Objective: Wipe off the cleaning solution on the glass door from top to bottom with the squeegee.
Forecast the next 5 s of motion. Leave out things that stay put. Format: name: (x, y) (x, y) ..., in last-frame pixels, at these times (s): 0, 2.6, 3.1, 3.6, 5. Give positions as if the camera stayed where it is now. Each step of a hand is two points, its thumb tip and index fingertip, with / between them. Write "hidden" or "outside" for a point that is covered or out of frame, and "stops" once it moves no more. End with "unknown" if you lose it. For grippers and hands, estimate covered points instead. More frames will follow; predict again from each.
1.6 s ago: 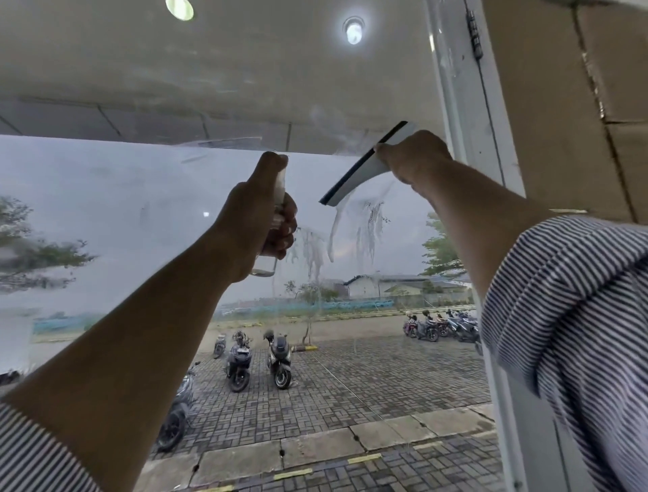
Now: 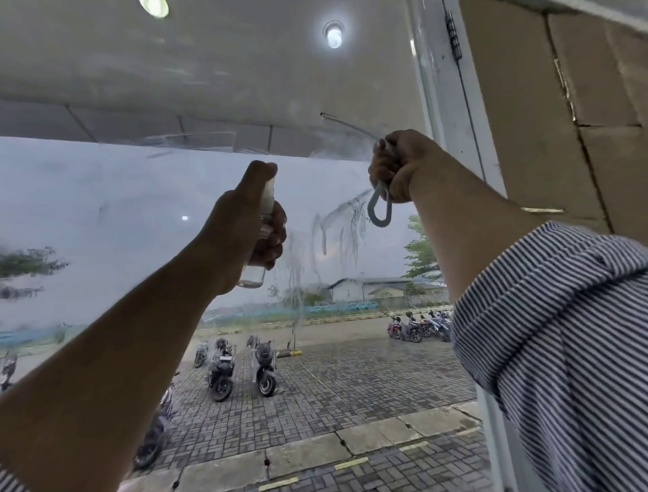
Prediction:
gray squeegee with black blade: (383, 148) hidden (83, 177) (72, 111) outside
small clear spray bottle: (259, 228) outside outside outside outside
left hand: (276, 170)/(280, 229) outside outside outside outside

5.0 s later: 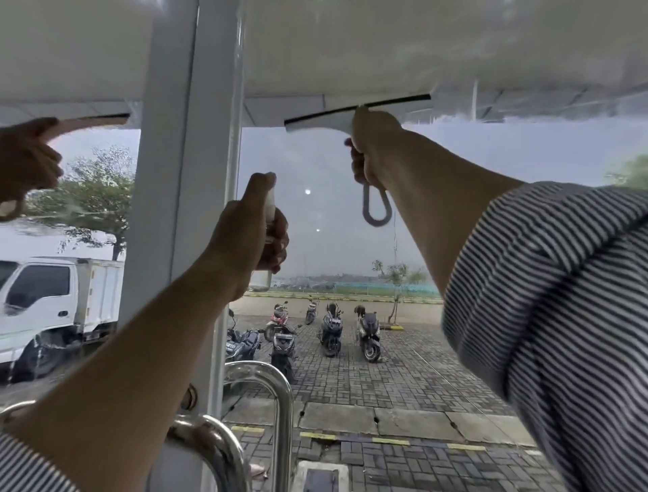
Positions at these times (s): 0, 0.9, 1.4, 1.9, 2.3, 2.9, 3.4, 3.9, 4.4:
gray squeegee with black blade: (360, 122) (328, 138) (260, 167) (329, 159) (415, 160) (408, 151) (476, 149) (555, 151) (480, 128)
small clear spray bottle: (265, 233) (256, 233) (211, 227) (246, 226) (288, 232) (321, 234) (391, 220) (450, 219) (414, 211)
left hand: (274, 178)/(280, 233) (263, 173)/(273, 235) (218, 165)/(230, 228) (253, 168)/(266, 229) (296, 173)/(308, 235) (327, 178)/(339, 238) (397, 162)/(407, 223) (458, 157)/(469, 220) (421, 151)/(433, 212)
right hand: (360, 128)/(350, 142) (311, 122)/(349, 143) (240, 148)/(271, 148) (322, 145)/(346, 146) (405, 144)/(445, 151) (389, 135)/(428, 133) (460, 133)/(505, 133) (538, 131)/(581, 143) (468, 115)/(487, 102)

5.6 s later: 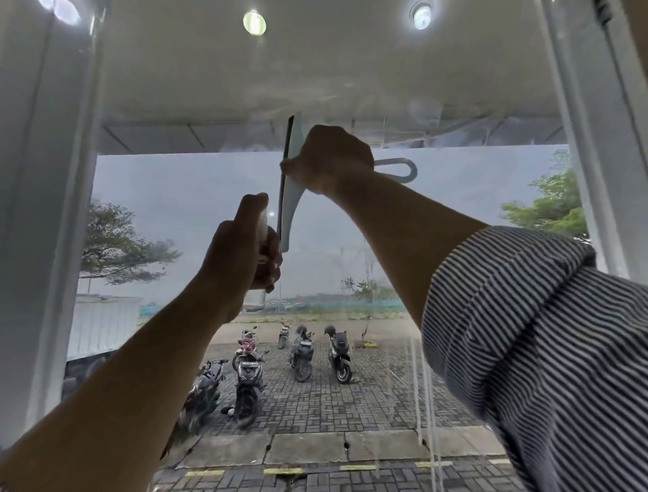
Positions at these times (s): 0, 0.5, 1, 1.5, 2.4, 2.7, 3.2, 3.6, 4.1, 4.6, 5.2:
gray squeegee with black blade: (299, 177) (407, 175) (477, 188) (467, 172) (308, 185) (243, 187) (265, 184) (345, 176) (490, 168) (494, 175) (486, 163)
small clear spray bottle: (259, 251) (318, 242) (375, 243) (381, 244) (254, 252) (190, 258) (227, 254) (291, 247) (398, 245) (411, 238) (401, 249)
left hand: (264, 198)/(277, 257) (323, 188)/(335, 244) (380, 186)/(394, 243) (380, 194)/(391, 238) (256, 188)/(268, 241) (197, 194)/(206, 250) (233, 199)/(240, 249) (295, 193)/(308, 244) (401, 193)/(412, 242) (418, 180)/(429, 233) (409, 196)/(418, 246)
right hand: (285, 161)/(308, 156) (396, 157)/(425, 163) (472, 165)/(500, 176) (472, 146)/(493, 160) (290, 164)/(324, 174) (219, 170)/(258, 176) (250, 171)/(277, 166) (334, 160)/(367, 162) (474, 152)/(517, 166) (498, 151)/(516, 173) (496, 146)/(497, 168)

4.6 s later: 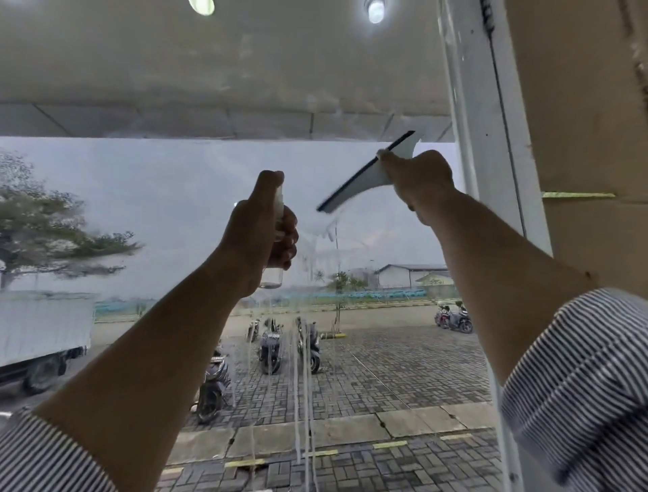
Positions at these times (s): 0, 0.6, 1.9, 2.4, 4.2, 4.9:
gray squeegee with black blade: (380, 172) (374, 161) (388, 160) (380, 226) (195, 271) (370, 223)
small clear spray bottle: (274, 232) (269, 243) (276, 252) (264, 257) outside (148, 299)
left hand: (282, 176)/(289, 228) (278, 191)/(284, 240) (285, 200)/(290, 250) (272, 201)/(278, 253) outside/(9, 321) (163, 234)/(159, 302)
right hand: (379, 149)/(400, 171) (382, 144)/(384, 166) (390, 173)/(389, 170) (373, 237)/(378, 237) (195, 281)/(174, 271) (369, 208)/(362, 223)

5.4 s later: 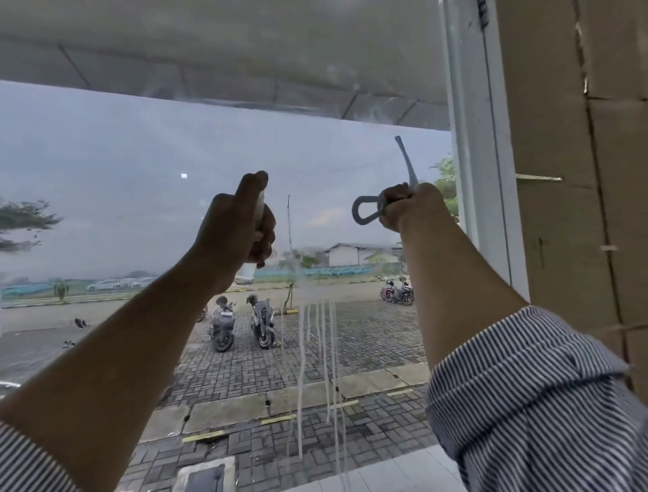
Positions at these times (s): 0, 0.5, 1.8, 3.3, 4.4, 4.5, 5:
gray squeegee with black blade: (355, 198) (311, 207) (172, 219) (115, 155) (26, 166) (19, 186) (18, 189)
small clear spray bottle: (252, 230) (184, 247) outside outside outside outside outside
left hand: (262, 177)/(266, 232) (194, 188)/(199, 249) outside outside outside outside outside

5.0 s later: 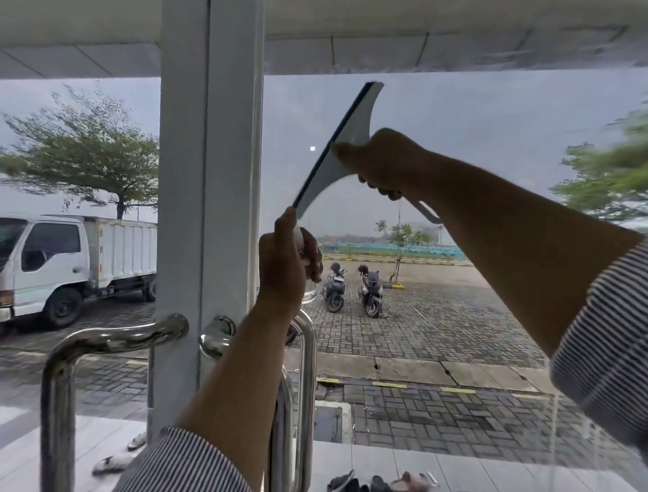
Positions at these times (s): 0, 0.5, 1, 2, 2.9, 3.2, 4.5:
gray squeegee with black blade: (350, 154) (284, 185) (382, 193) (462, 186) (573, 187) (570, 185) outside
small clear spray bottle: (303, 258) (299, 257) (306, 262) (340, 269) (429, 282) (477, 276) outside
left hand: (292, 212)/(320, 257) (294, 212)/(315, 255) (301, 216)/(324, 262) (337, 222)/(354, 268) (431, 231)/(446, 283) (482, 222)/(495, 277) outside
right hand: (334, 146)/(362, 175) (265, 180)/(296, 176) (362, 190)/(410, 188) (438, 174)/(491, 176) (546, 176)/(609, 174) (547, 173)/(592, 167) outside

